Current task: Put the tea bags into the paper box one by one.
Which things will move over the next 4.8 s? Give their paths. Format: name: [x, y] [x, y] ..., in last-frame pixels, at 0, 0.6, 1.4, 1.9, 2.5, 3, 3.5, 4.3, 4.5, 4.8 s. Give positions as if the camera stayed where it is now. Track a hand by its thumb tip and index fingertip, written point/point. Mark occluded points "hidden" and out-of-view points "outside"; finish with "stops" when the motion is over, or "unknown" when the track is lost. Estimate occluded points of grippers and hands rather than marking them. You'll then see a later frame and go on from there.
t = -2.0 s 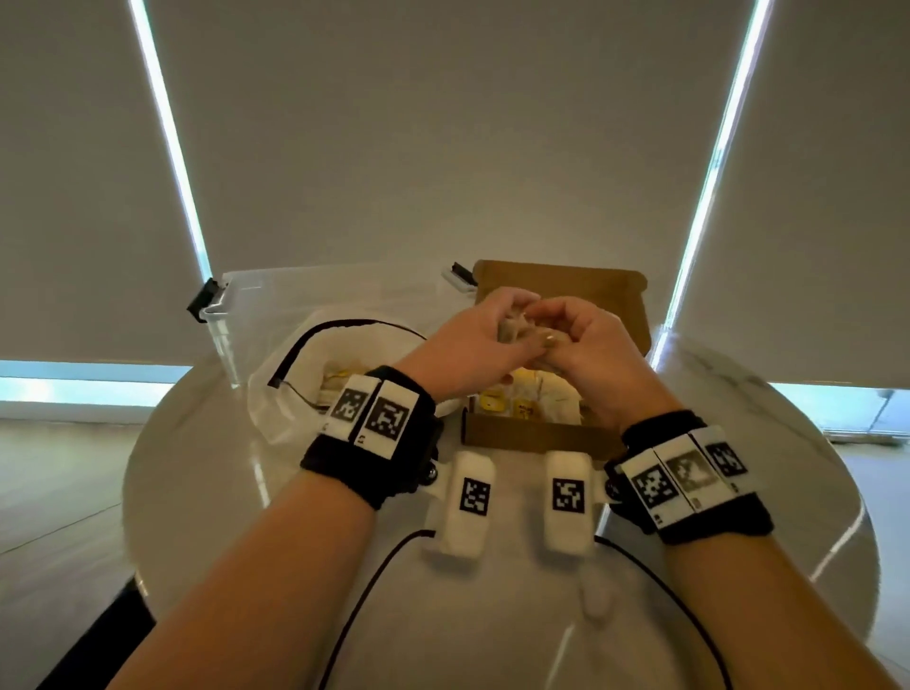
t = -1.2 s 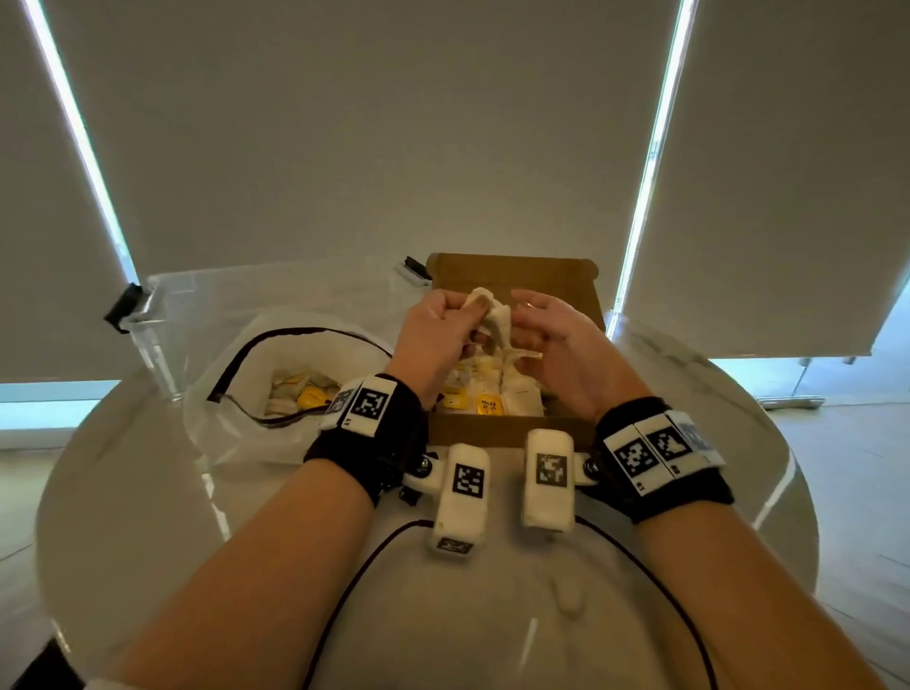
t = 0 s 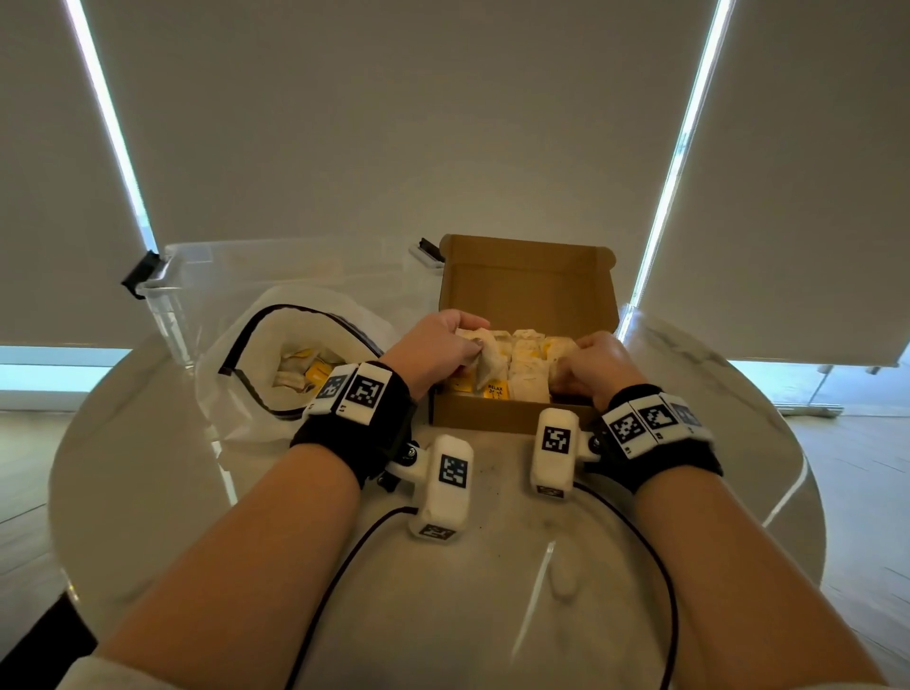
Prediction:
white tea bag with yellow tag: [486, 357] [485, 360] [509, 323] [519, 318] [553, 367] [558, 380] hidden hidden hidden hidden
white tea bag with yellow tag: hidden hidden hidden [477, 323] [497, 356] [497, 332] [565, 367] [557, 380] hidden hidden
left hand: [481, 341]/[490, 325] [485, 346]/[484, 328] [488, 299]/[504, 296] [519, 321]/[504, 298] [500, 359]/[503, 334] [506, 344]/[494, 315] [525, 401]/[539, 391] [456, 292]/[488, 273] [272, 225]/[232, 172] [289, 358]/[293, 341]
right hand: [556, 381]/[563, 360] [561, 366]/[560, 347] [515, 317]/[503, 312] [522, 310]/[516, 308] [552, 375]/[556, 356] [506, 322]/[512, 327] [563, 375]/[567, 358] [532, 319]/[534, 304] [443, 297]/[440, 286] [329, 334]/[308, 336]

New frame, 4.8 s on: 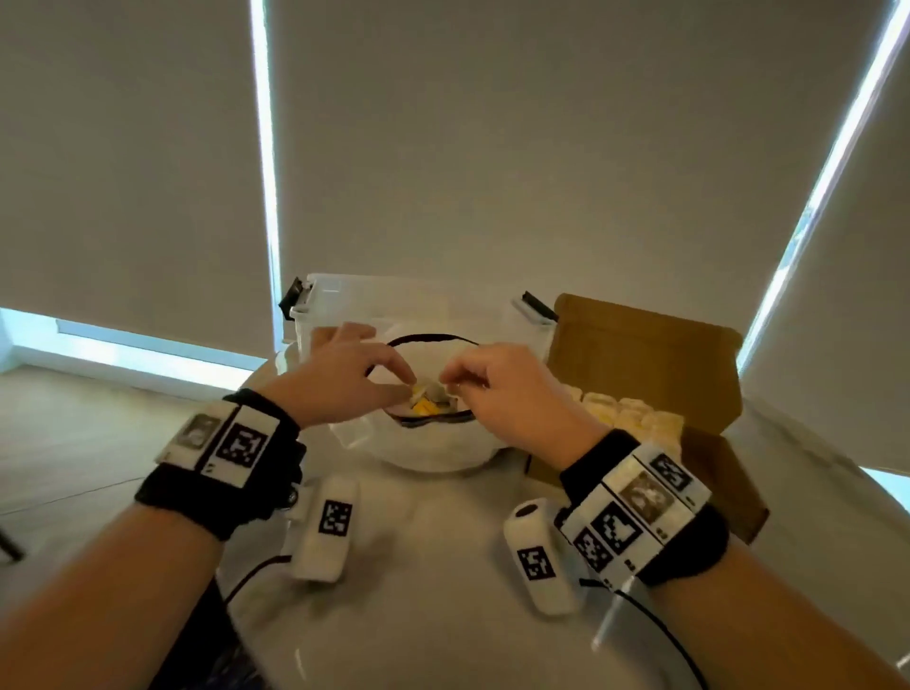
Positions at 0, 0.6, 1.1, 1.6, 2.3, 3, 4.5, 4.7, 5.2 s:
bunch of tea bags: hidden hidden hidden [406, 400] [523, 301] [635, 377] [570, 449] stops
white tea bag with yellow tag: hidden hidden hidden hidden hidden hidden [679, 442] [660, 459] [681, 423]
left hand: [410, 395]/[416, 379] [396, 430]/[407, 385] [396, 427]/[392, 380] [384, 437]/[397, 355] [432, 353]/[478, 310] [609, 341]/[658, 378] [622, 442]/[623, 448] [617, 433]/[621, 447] [623, 382]/[622, 439]
right hand: [455, 380]/[434, 377] [427, 419]/[423, 417] [391, 420]/[388, 396] [415, 401]/[413, 399] [535, 294]/[537, 293] [660, 362]/[657, 356] [695, 362]/[686, 363] [659, 387]/[654, 377] [668, 412]/[669, 410]

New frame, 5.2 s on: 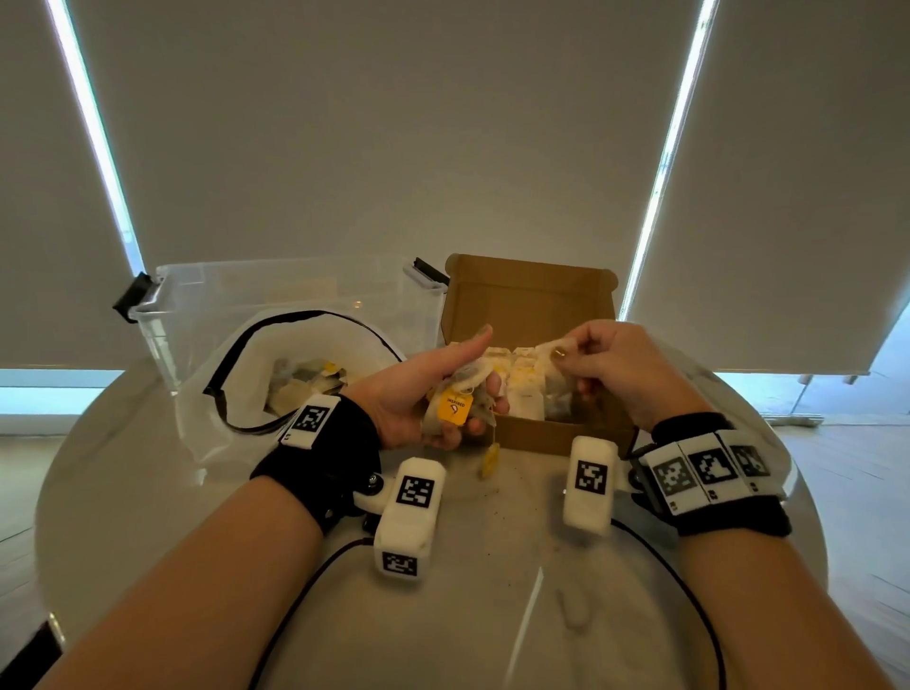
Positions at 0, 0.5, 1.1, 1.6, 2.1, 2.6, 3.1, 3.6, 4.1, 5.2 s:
bunch of tea bags: [458, 403] [451, 406] [451, 398] [452, 391] [455, 387] [458, 383] [461, 380] [456, 392] [454, 380] [487, 389]
white tea bag with yellow tag: [557, 364] [570, 319] [589, 315] [500, 349] [582, 350] [557, 393] [561, 405] stops
white tea bag with yellow tag: hidden hidden hidden hidden hidden hidden hidden [495, 359] [538, 354] [568, 312]
left hand: [496, 334]/[504, 389] [504, 350]/[510, 375] [512, 373]/[523, 380] [490, 354]/[487, 347] [490, 366]/[492, 349] [488, 390]/[490, 391] [451, 307]/[509, 359] [485, 316]/[505, 362] [463, 339]/[480, 346] [526, 398]/[527, 400]
right hand: [550, 356]/[550, 354] [574, 307]/[574, 298] [590, 293]/[593, 288] [504, 349]/[493, 349] [584, 341]/[580, 340] [559, 393]/[561, 386] [548, 338]/[555, 335] [493, 366]/[494, 368] [538, 351]/[541, 347] [575, 283]/[575, 283]

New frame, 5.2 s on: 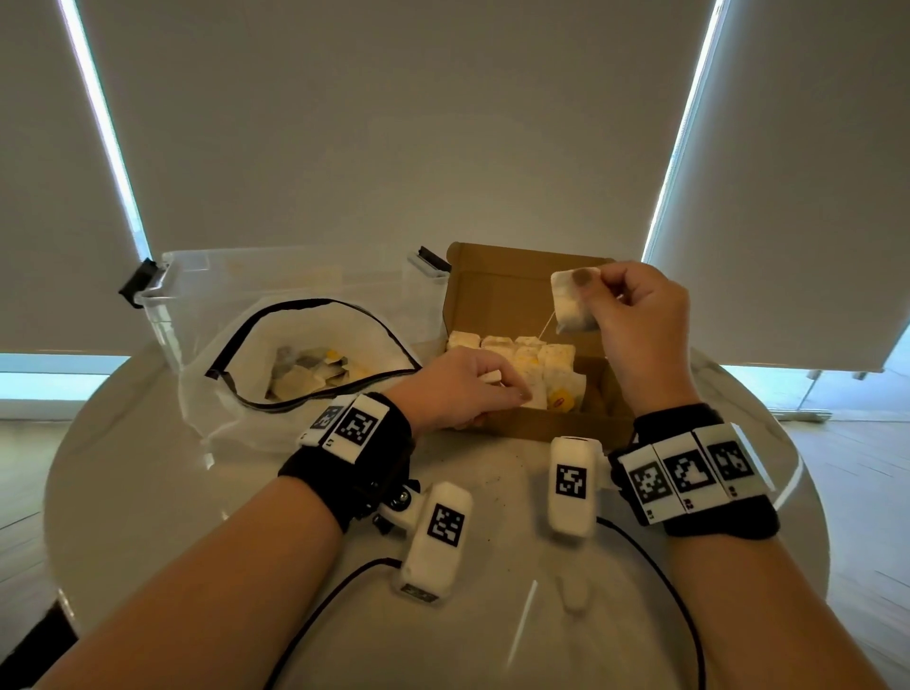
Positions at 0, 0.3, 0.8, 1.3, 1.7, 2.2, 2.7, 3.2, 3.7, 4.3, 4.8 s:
bunch of tea bags: [491, 377] [471, 355] [459, 345] [459, 371] [460, 382] [468, 374] [459, 393] hidden hidden hidden hidden
white tea bag with yellow tag: [573, 300] [576, 324] [507, 352] [568, 393] [562, 392] hidden hidden hidden hidden hidden hidden
white tea bag with yellow tag: hidden hidden hidden hidden hidden [489, 354] [493, 344] [502, 330] [577, 376] [553, 390] hidden
white tea bag with yellow tag: hidden hidden hidden hidden hidden hidden hidden hidden [445, 410] [468, 385] [491, 347]
left hand: [529, 386]/[530, 389] [515, 358]/[519, 361] [506, 335]/[494, 326] [494, 369]/[498, 370] [478, 322]/[493, 352] [474, 297]/[496, 324] [466, 298]/[509, 354] [502, 335]/[500, 343] [491, 348]/[496, 364] [459, 316]/[497, 342] [487, 351]/[480, 303]
right hand: [581, 270]/[581, 271] [582, 294]/[580, 308] [505, 358]/[504, 353] [569, 392]/[577, 388] [558, 392]/[562, 387] [479, 340]/[483, 358] [509, 333]/[496, 325] [520, 304]/[497, 319] [578, 374]/[573, 371] [543, 386]/[552, 384] [495, 344]/[497, 340]

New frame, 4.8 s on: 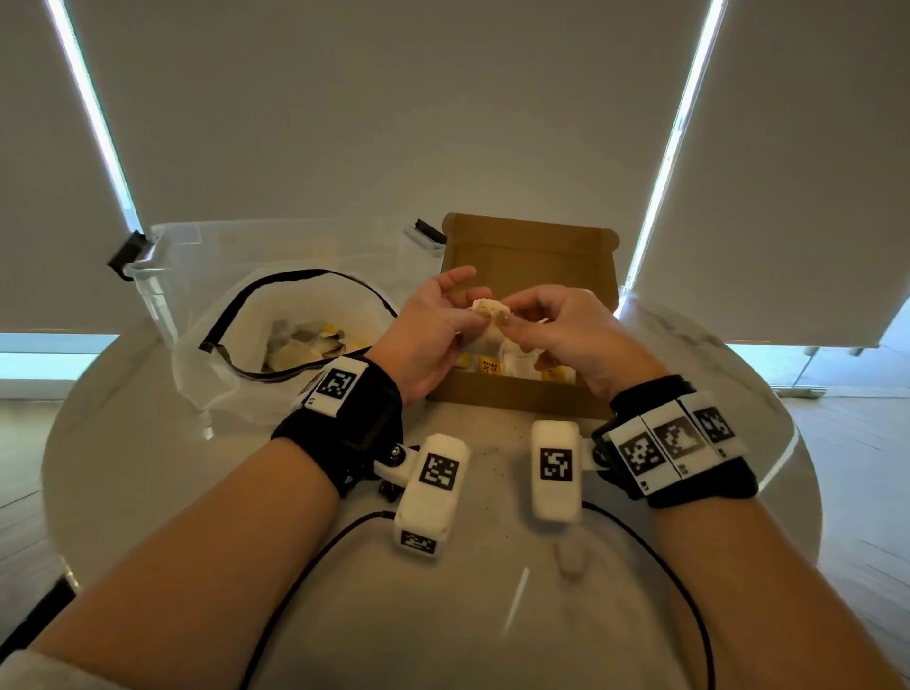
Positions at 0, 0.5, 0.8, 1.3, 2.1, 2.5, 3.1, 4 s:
white tea bag with yellow tag: [488, 319] [512, 308] [524, 312] [577, 354] [565, 360] stops
left hand: [484, 323]/[477, 274] [497, 306]/[498, 279] [511, 301]/[501, 271] [546, 375]/[552, 349] [531, 327]/[557, 312] [318, 235]/[337, 206] [292, 396]/[254, 313] [260, 307]/[292, 269]
right hand: [492, 315]/[494, 311] [511, 295]/[501, 296] [513, 315]/[513, 313] [571, 364]/[575, 350] [566, 368]/[576, 343] [596, 329]/[585, 318] [282, 389]/[274, 368] [333, 300]/[325, 282]

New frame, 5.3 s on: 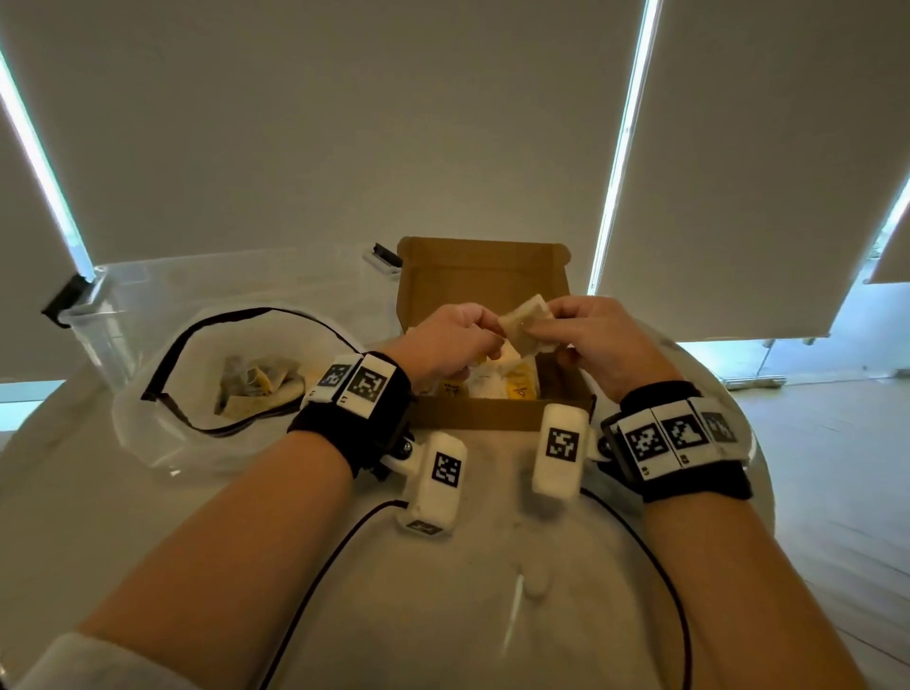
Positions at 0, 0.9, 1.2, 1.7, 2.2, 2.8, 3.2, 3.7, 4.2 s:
white tea bag with yellow tag: [528, 324] [534, 373] [526, 375] [532, 390] stops
white tea bag with yellow tag: hidden hidden hidden [472, 328] [469, 334] [477, 326] [527, 317] [546, 348] [548, 353]
left hand: [505, 335]/[511, 335] [514, 390]/[504, 375] [520, 384]/[505, 372] [471, 286]/[487, 303] [431, 267]/[479, 290] [462, 321]/[468, 330] [487, 375]/[473, 361] [477, 398]/[470, 396] [460, 355]/[452, 325]
right hand: [523, 322]/[519, 319] [530, 364]/[533, 366] [517, 387]/[520, 383] [536, 331]/[540, 332] [473, 330]/[478, 311] [460, 343]/[487, 275] [515, 325]/[518, 318] [537, 344]/[552, 350] [553, 321]/[546, 328]

